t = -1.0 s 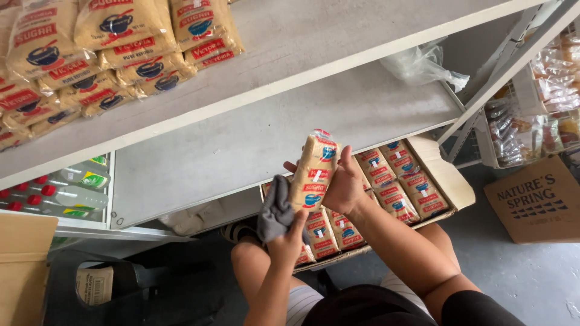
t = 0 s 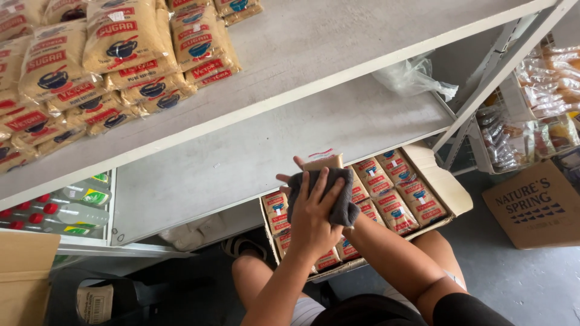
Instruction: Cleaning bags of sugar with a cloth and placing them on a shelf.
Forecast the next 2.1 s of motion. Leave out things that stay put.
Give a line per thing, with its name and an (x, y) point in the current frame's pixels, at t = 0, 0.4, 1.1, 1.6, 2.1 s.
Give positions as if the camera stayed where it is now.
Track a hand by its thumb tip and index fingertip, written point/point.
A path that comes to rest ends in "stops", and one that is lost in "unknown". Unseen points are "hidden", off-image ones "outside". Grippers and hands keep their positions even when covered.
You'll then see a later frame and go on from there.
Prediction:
small bag of brown sugar: (324, 168) (328, 176) (298, 139) (278, 26) outside
dark gray cloth: (328, 195) (329, 217) (269, 173) (213, 75) (230, 84)
left hand: (348, 211)/(342, 178) (344, 231)/(348, 206) (287, 171)/(268, 158) (230, 72)/(195, 56) (227, 81)/(202, 62)
right hand: (328, 163)/(295, 160) (332, 153)/(299, 150) (317, 138)/(318, 103) (292, 31)/outside outside

